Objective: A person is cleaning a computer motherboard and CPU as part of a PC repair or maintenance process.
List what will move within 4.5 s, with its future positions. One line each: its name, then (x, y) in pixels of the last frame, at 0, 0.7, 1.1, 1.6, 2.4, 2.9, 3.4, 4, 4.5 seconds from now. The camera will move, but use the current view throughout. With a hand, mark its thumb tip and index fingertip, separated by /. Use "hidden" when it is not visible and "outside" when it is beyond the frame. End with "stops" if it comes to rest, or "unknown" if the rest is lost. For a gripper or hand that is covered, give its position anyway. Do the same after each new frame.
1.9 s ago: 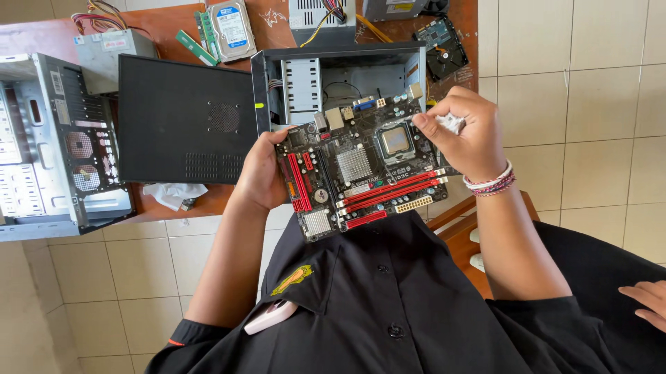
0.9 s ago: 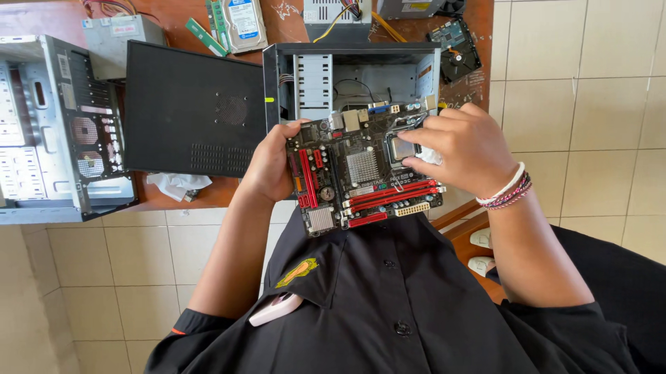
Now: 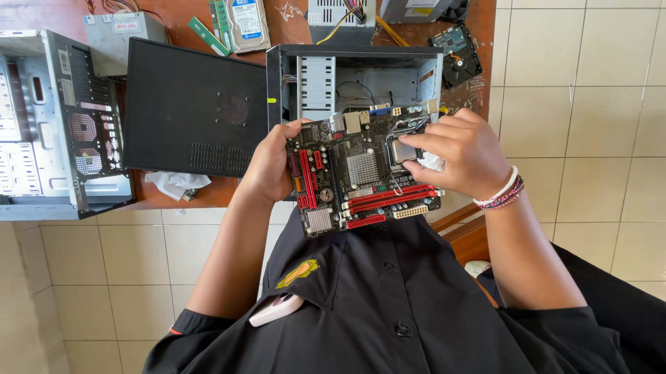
black motherboard with red slots: (364, 168) (364, 169) (366, 171) (365, 172) (359, 164) (354, 158) (353, 159) (361, 164) (362, 173)
small square CPU chip: (404, 151) (406, 147) (405, 154) (404, 154) (490, 151) (497, 171) (497, 176) (519, 145) (466, 171)
crumpled white tissue: (431, 161) (437, 159) (432, 163) (426, 162) (514, 148) (482, 195) (482, 199) (550, 159) (503, 185)
left hand: (299, 127)/(316, 124) (298, 126)/(316, 123) (304, 127)/(321, 124) (301, 129)/(318, 126) (289, 131)/(306, 124) (286, 126)/(303, 120) stops
right hand: (404, 159)/(406, 145) (410, 154)/(408, 143) (406, 162)/(410, 146) (403, 162)/(406, 144) (503, 173)/(478, 139) (524, 184)/(478, 157) (526, 198)/(475, 163) (525, 163)/(522, 135) (457, 183)/(474, 153)

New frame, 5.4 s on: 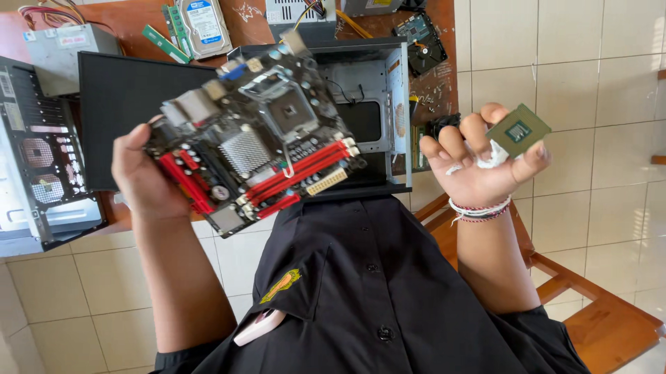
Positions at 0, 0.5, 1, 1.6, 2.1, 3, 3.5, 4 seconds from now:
black motherboard with red slots: (253, 140) (175, 149) (198, 166) (195, 171) (252, 152) (307, 142) (302, 145) (302, 154)
small square CPU chip: (518, 131) (334, 146) (313, 153) hidden hidden hidden hidden hidden
crumpled white tissue: (493, 156) (347, 164) (321, 164) (320, 162) (360, 110) (298, 116) (294, 131) (298, 131)
left hand: (143, 129)/(172, 118) (69, 178)/(80, 161) (96, 209)/(111, 183) (100, 214)/(103, 192) (155, 169)/(177, 157) (234, 148)/(253, 134) (229, 158)/(249, 143) (233, 166)/(252, 153)
right hand: (541, 143)/(497, 124) (339, 144)/(325, 149) (312, 151)/(314, 159) (312, 149)/(306, 157) (369, 117)/(363, 88) (310, 117)/(298, 114) (305, 126)/(291, 119) (303, 139)/(297, 136)

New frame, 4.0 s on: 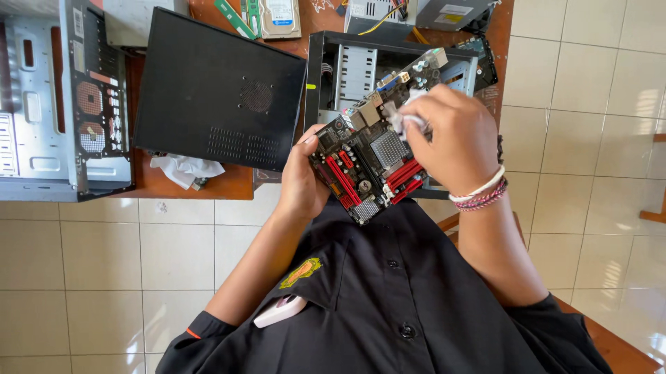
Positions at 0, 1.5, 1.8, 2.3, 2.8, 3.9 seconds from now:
black motherboard with red slots: (387, 140) (432, 123) (433, 115) (424, 115) (435, 121) (449, 151)
crumpled white tissue: (407, 112) (388, 140) (383, 143) (375, 140) (387, 134) (485, 128)
left hand: (316, 140)/(335, 132) (360, 153)/(378, 142) (362, 159)/(382, 148) (366, 161)/(381, 146) (370, 158)/(386, 144) (386, 168)/(407, 156)
right hand: (410, 121)/(404, 118) (391, 156)/(382, 159) (394, 150)/(397, 165) (399, 147)/(399, 159) (404, 148)/(403, 157) (531, 126)/(519, 124)

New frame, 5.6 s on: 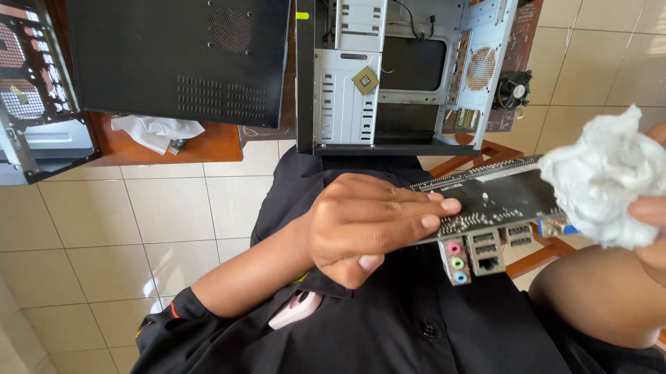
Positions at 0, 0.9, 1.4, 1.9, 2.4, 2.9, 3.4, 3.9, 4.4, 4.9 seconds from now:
black motherboard with red slots: (494, 203) (465, 106) (484, 61) (453, 82) (467, 69) (454, 108) (456, 115) (460, 101) (466, 88) (460, 95)
crumpled white tissue: hidden (458, 139) (466, 95) (479, 106) (483, 118) (495, 76) (478, 73) (495, 86) (503, 83) (493, 68)
left hand: (372, 250)/(434, 225) (356, 167)/(391, 137) (375, 148)/(402, 106) (379, 141)/(409, 107) (390, 136)/(420, 104) (397, 141)/(426, 111) (397, 140)/(432, 110) (404, 129)/(437, 102) (403, 122)/(440, 94) (412, 128)/(438, 109)

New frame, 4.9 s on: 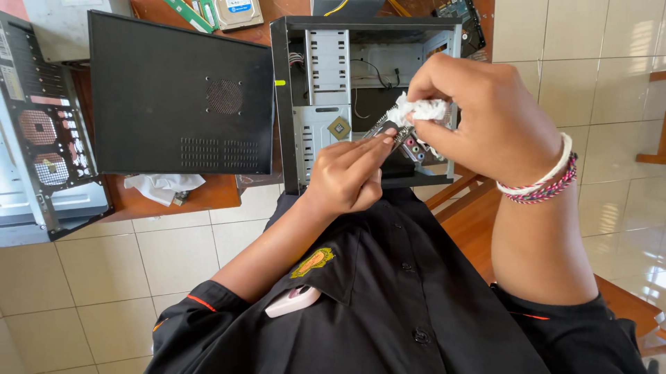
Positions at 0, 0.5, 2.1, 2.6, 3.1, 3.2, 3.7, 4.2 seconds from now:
black motherboard with red slots: (404, 133) (396, 124) (496, 196) (508, 214) (510, 191) (516, 181) (549, 158) (591, 172)
crumpled white tissue: (418, 111) (435, 119) outside outside outside outside outside hidden
left hand: (369, 163)/(388, 146) (372, 191)/(383, 159) (421, 285)/(420, 280) (417, 330)/(443, 300) (439, 337)/(434, 323) (448, 323)/(444, 309) (423, 289)/(360, 165) (431, 278)/(372, 166)
right hand: (420, 119)/(421, 110) (446, 130)/(427, 129) outside outside outside outside outside unknown

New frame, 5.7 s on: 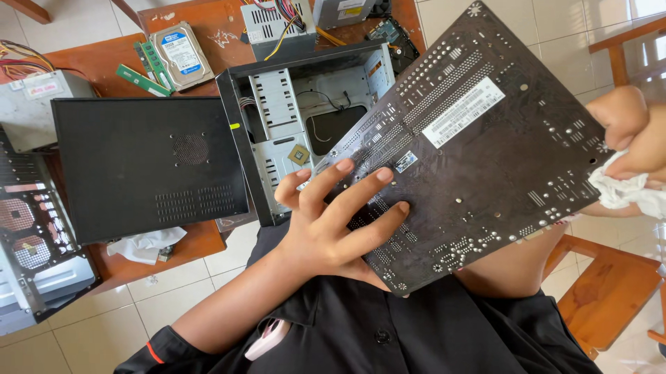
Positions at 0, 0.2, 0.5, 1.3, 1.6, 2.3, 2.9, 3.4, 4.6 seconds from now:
black motherboard with red slots: (458, 158) (444, 162) (432, 154) (421, 138) (412, 147) (442, 136) (453, 113) (434, 125) (401, 129)
crumpled white tissue: (628, 189) (615, 173) (538, 69) (471, 14) (441, 39) (432, 33) (574, 4) (551, 37) (415, 50)
left hand: (396, 295)/(402, 209) (400, 312)/(399, 208) (335, 262)/(384, 158) (299, 163)/(370, 125) (312, 163)/(352, 146) (382, 169)/(392, 146) (366, 189)/(372, 153) (349, 203)/(357, 165) (343, 198)/(349, 163)
right hand: (635, 160)/(633, 145) outside/(625, 168) (584, 52)/(558, 47) (485, 21)/outside (450, 59)/(449, 40) (448, 43)/(443, 31) outside (590, 30)/(603, 16) (435, 61)/(420, 62)

